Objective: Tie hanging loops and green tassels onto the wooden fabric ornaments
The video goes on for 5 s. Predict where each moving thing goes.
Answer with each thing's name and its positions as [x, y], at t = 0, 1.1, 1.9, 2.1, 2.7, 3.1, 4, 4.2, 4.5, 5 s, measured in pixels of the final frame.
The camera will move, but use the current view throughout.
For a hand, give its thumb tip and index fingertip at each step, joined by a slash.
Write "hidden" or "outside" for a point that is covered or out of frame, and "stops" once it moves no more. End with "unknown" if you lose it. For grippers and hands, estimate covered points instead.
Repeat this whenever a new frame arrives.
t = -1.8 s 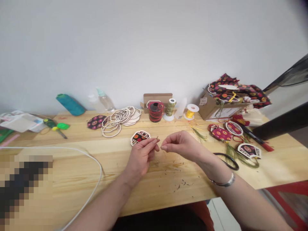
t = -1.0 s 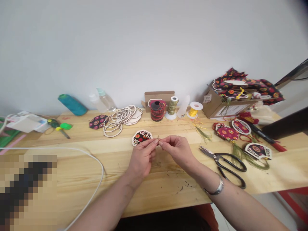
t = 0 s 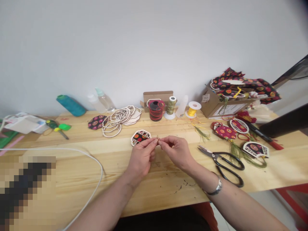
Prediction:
green tassel thread bundle: [157, 141] [159, 147] [164, 143] [167, 140] [181, 130] [164, 144] [159, 152] [159, 154] stops
left hand: [160, 140]/[159, 139] [163, 144]/[164, 146] [165, 145]/[167, 146] [165, 146]/[167, 146] [159, 144]/[159, 135] [167, 146]/[172, 154] [160, 143]/[160, 144] [160, 143]/[160, 143] [160, 143]/[161, 143] [162, 145]/[162, 144]
right hand: [160, 141]/[157, 143] [161, 144]/[158, 140] [165, 138]/[168, 140] [171, 132]/[172, 135] [191, 119]/[190, 121] [169, 138]/[167, 141] [163, 168]/[162, 175] [162, 177]/[162, 181] [164, 183]/[162, 189] [164, 188]/[161, 193]

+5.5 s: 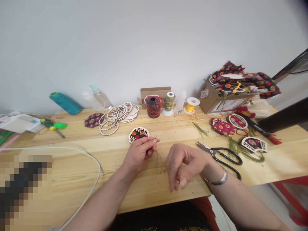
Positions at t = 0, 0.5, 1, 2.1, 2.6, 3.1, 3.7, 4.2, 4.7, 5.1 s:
black-handled scissors: [219, 155] [219, 155] [219, 155] [219, 155] [219, 155] [219, 155] [219, 155] [219, 155] [217, 156] [207, 167]
thin gold thread: hidden hidden hidden [161, 140] [163, 137] [159, 142] [165, 135] [169, 146] hidden hidden
left hand: [158, 140]/[159, 141] [159, 141]/[159, 144] [162, 144]/[163, 150] [161, 144]/[162, 147] [159, 142]/[160, 143] [161, 143]/[162, 146] [162, 143]/[163, 145] [160, 142]/[161, 145] [157, 141]/[158, 143] [157, 141]/[158, 142]
right hand: [180, 189]/[169, 193] [157, 141]/[159, 144] [158, 141]/[159, 142] [161, 134]/[161, 140] [167, 130]/[168, 137] [159, 140]/[158, 138] [169, 126]/[167, 117] [178, 147]/[178, 151] [223, 161]/[218, 154] [204, 171]/[201, 163]

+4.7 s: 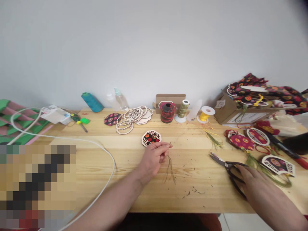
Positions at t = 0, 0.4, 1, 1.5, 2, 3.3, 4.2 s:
green tassel thread bundle: [170, 160] [169, 159] [170, 160] [170, 160] [170, 160] [170, 152] [167, 152]
black-handled scissors: [232, 171] [223, 180] [197, 165] [194, 163] [195, 162] [226, 163] [237, 173]
right hand: [239, 177]/[233, 168] [219, 184]/[215, 175] [186, 162]/[194, 176] [184, 161]/[192, 172] [185, 158]/[192, 171] [219, 161]/[218, 163] [190, 154]/[188, 158]

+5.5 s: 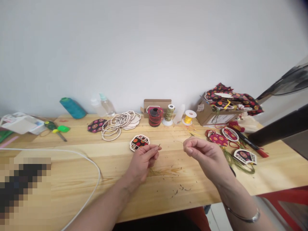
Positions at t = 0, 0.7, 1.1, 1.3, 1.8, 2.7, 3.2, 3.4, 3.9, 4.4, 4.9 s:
green tassel thread bundle: [155, 153] [154, 151] [153, 151] [153, 150] [153, 149] [156, 147] stops
thin gold thread: [182, 153] [173, 111] [183, 80] [201, 62] [182, 102] [158, 151] [157, 152] [158, 153] [158, 153] [159, 152] [162, 146]
right hand: [185, 147]/[186, 151] [185, 95]/[185, 99] [201, 50]/[203, 54] [229, 20]/[227, 24] [235, 116]/[225, 124] [161, 148]/[167, 143] [158, 153]/[166, 149] [158, 153]/[165, 150] [158, 154]/[165, 150] [158, 153]/[164, 151] [166, 143]/[165, 144]

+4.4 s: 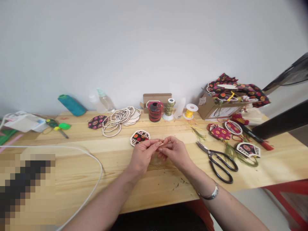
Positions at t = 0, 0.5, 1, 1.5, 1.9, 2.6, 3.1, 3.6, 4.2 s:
green tassel thread bundle: [159, 144] [158, 143] [159, 146] [162, 145] [163, 145] [164, 144] [161, 145] [163, 145] [174, 125]
thin gold thread: [159, 147] [162, 140] [160, 146] [164, 145] [165, 144] [165, 141] hidden hidden hidden
left hand: [162, 142]/[163, 141] [160, 140]/[163, 142] [162, 144]/[165, 145] [165, 146]/[168, 145] [164, 144]/[167, 149] [165, 146]/[166, 149] [163, 144]/[165, 149] [163, 146]/[167, 150] [159, 142]/[157, 133]
right hand: [157, 148]/[164, 145] [166, 138]/[165, 138] [161, 145]/[161, 142] [163, 142]/[167, 145] [166, 141]/[167, 144] [166, 139]/[166, 143] [162, 144]/[162, 142] [163, 142]/[165, 145] [180, 118]/[183, 123]

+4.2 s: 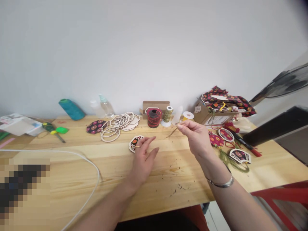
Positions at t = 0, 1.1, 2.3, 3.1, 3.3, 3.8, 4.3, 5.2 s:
green tassel thread bundle: [173, 132] [160, 165] [160, 164] [159, 167] [159, 166] [159, 165] [160, 166] [157, 164]
left hand: [158, 148]/[156, 138] [164, 152]/[163, 155] [162, 153]/[163, 153] [166, 155]/[160, 162] [164, 154]/[160, 160] [164, 152]/[160, 160] [161, 150]/[161, 156] [161, 148]/[158, 156]
right hand: [178, 125]/[181, 130] [164, 175]/[161, 180] [161, 218]/[157, 200] [161, 151]/[161, 153] [161, 150]/[163, 154] [161, 147]/[160, 151] [162, 148]/[162, 152] [168, 146]/[164, 131]

